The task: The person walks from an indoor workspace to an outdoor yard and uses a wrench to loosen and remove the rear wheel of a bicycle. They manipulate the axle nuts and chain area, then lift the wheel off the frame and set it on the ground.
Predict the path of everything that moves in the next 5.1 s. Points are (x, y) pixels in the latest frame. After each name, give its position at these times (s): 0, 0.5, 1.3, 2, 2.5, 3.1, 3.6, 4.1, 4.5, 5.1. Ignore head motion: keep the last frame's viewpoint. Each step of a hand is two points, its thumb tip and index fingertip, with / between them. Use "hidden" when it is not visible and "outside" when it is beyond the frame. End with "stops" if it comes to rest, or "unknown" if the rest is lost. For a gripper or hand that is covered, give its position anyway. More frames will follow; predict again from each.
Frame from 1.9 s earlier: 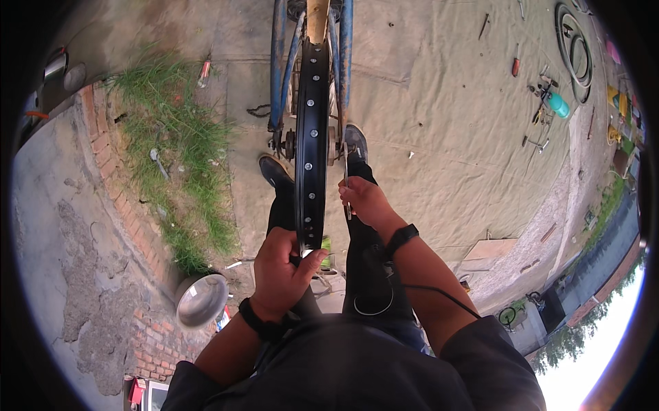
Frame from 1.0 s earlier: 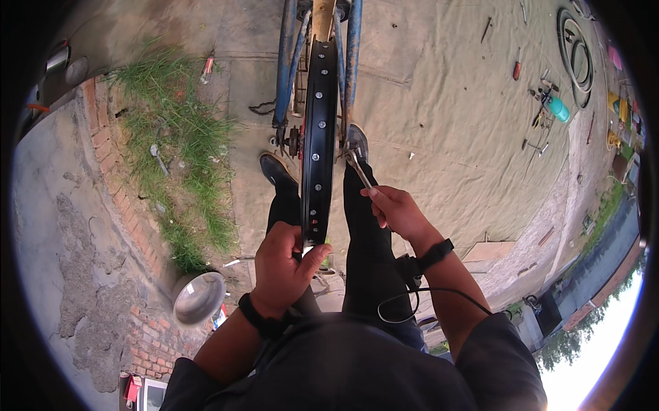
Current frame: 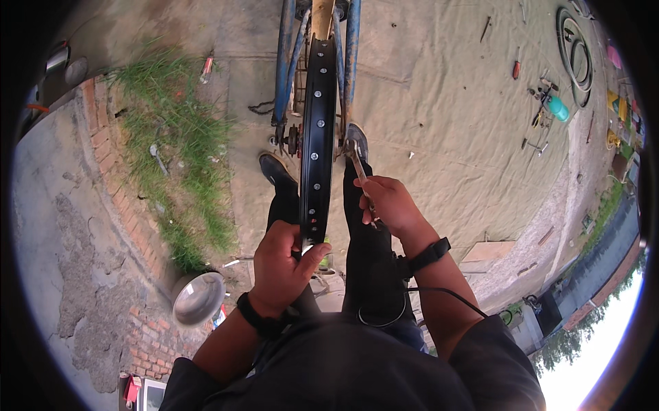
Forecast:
silver open-ended wrench: (362, 179) (375, 168) (376, 163) (364, 142) hidden hidden hidden hidden hidden hidden
left hand: (326, 247)/(305, 240) (326, 248)/(305, 243) (327, 248)/(304, 243) (327, 249)/(303, 242) (333, 244)/(312, 233) (312, 382)/(319, 379) (305, 380)/(313, 380) (301, 380)/(308, 381) (297, 380)/(304, 381) (291, 378)/(298, 380)
right hand: (363, 181)/(354, 186) (372, 163)/(366, 172) (375, 170)/(378, 171) (351, 138)/(351, 150) (363, 140)/(359, 143) (371, 134)/(372, 136) (376, 133)/(375, 137) (377, 132)/(376, 132) (379, 136)/(376, 132) (435, 357)/(433, 360)

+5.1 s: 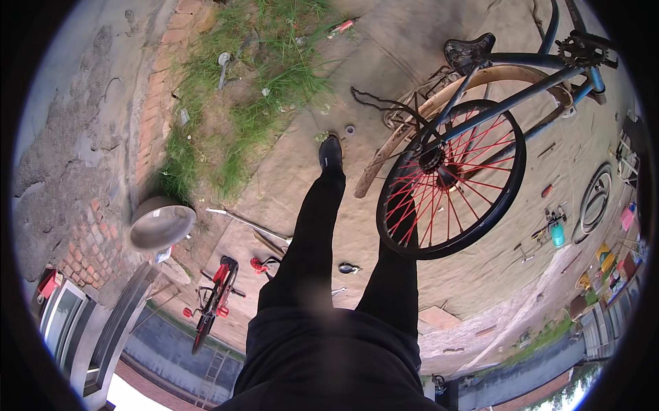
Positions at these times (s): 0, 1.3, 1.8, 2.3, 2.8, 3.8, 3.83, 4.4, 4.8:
silver open-ended wrench: hidden hidden (443, 313) (390, 280) (339, 247) (383, 152) stops
left hand: (252, 358)/(258, 362) (242, 351)/(247, 359) (246, 294)/(248, 301) (372, 281)/(367, 274) (336, 223)/(341, 228) (403, 141)/(400, 139) stops
right hand: (396, 383)/(390, 385) (385, 373)/(379, 376) (432, 320)/(428, 323) (384, 288)/(381, 291) (405, 252)/(408, 242) (449, 187)/(450, 184) stops

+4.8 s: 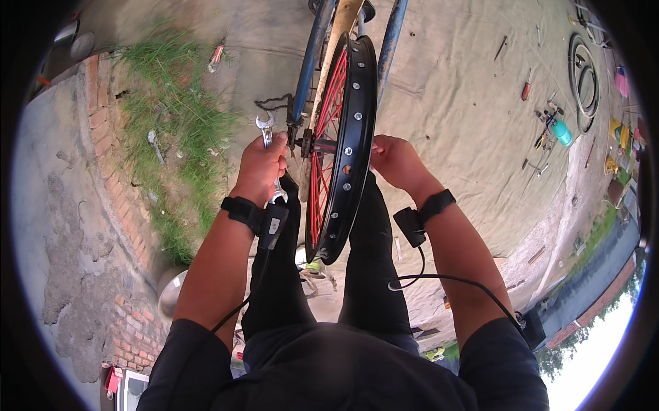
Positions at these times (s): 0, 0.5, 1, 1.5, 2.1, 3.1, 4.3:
silver open-ended wrench: (272, 158) (268, 158) (269, 158) (257, 153) (277, 157) (276, 158) (277, 186)
left hand: (284, 133)/(282, 142) (282, 133)/(280, 141) (282, 133)/(281, 141) (264, 142)/(269, 146) (286, 153)/(286, 143) (279, 157)/(279, 153) (283, 158)/(286, 166)

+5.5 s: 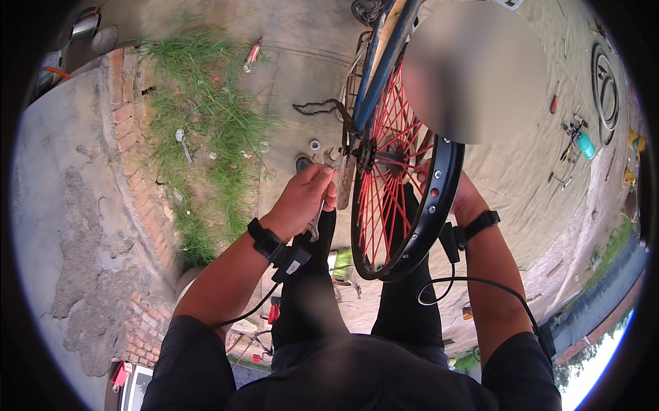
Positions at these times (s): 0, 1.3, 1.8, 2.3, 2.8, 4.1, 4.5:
silver open-ended wrench: (322, 195) (334, 153) (333, 152) (327, 155) (336, 150) (334, 104) (316, 150)
left hand: (331, 165)/(338, 175) (339, 143)/(334, 161) (340, 146)/(336, 162) (329, 162)/(325, 156) (337, 155)/(335, 142) (340, 108)/(338, 121) (314, 133)/(310, 144)

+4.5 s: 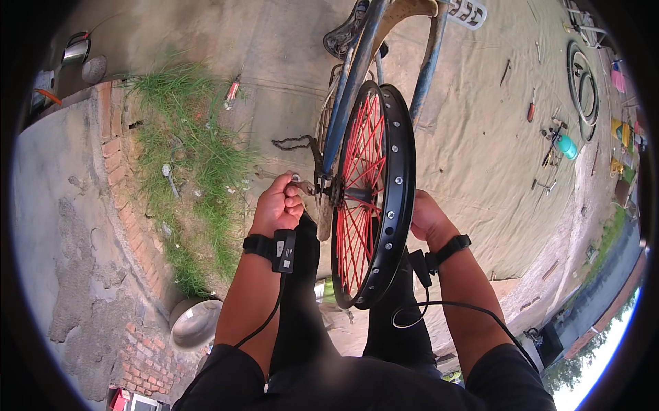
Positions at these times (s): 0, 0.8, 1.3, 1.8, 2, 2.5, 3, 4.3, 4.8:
silver open-ended wrench: (292, 187) (291, 217) (275, 224) (306, 236) (296, 219) (276, 185) (313, 328) (381, 243) (382, 241)
black bicycle wheel with red spokes: (371, 195) (371, 195) (371, 195) (371, 195) (371, 195) (371, 195) (371, 195) (346, 194) (347, 193)
left hand: (290, 171)/(287, 181) (288, 202)/(292, 210) (291, 213)/(288, 204) (314, 229)/(310, 214) (313, 205)/(308, 196) (279, 172)/(283, 184) (325, 325)/(328, 317) (350, 320)/(354, 308) (349, 319)/(353, 307)
right hand: (393, 192)/(390, 201) (391, 192)/(387, 199) (391, 191)/(390, 201) (393, 194)/(391, 200) (394, 197)/(392, 202) (394, 194)/(391, 202) (386, 269)/(379, 279) (382, 211)/(375, 213) (380, 209)/(374, 212)

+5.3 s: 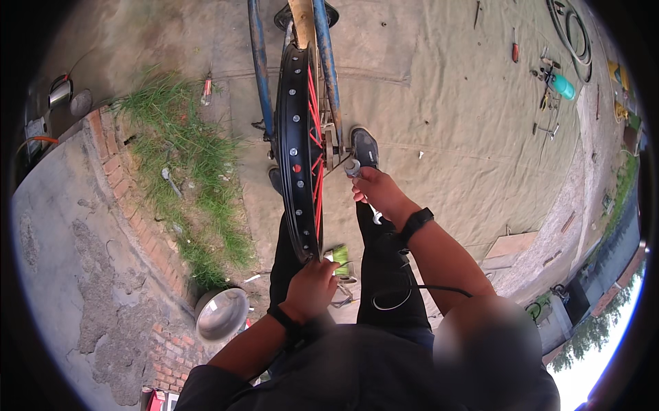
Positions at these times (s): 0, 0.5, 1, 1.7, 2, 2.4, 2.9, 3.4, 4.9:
silver open-ended wrench: (366, 193) (372, 172) (374, 160) (372, 160) (373, 158) (374, 158) (376, 157) (371, 157) (381, 158)
black bicycle wheel with red spokes: (301, 151) (300, 153) (302, 153) (302, 154) (303, 153) (306, 153) (311, 151) (314, 150) (322, 151)
left hand: (336, 279)/(337, 266) (337, 279)/(337, 266) (331, 277)/(331, 267) (331, 278)/(331, 266) (331, 278)/(331, 267) (330, 277)/(330, 266) (327, 276)/(326, 266) (324, 277)/(324, 266) (320, 273)/(320, 262)
right hand: (352, 177)/(349, 181) (348, 146)/(351, 155) (346, 143)/(348, 153) (347, 150)/(350, 155) (348, 146)/(350, 153) (348, 150)/(352, 154) (349, 146)/(350, 151) (351, 146)/(349, 150) (358, 134)/(354, 143)

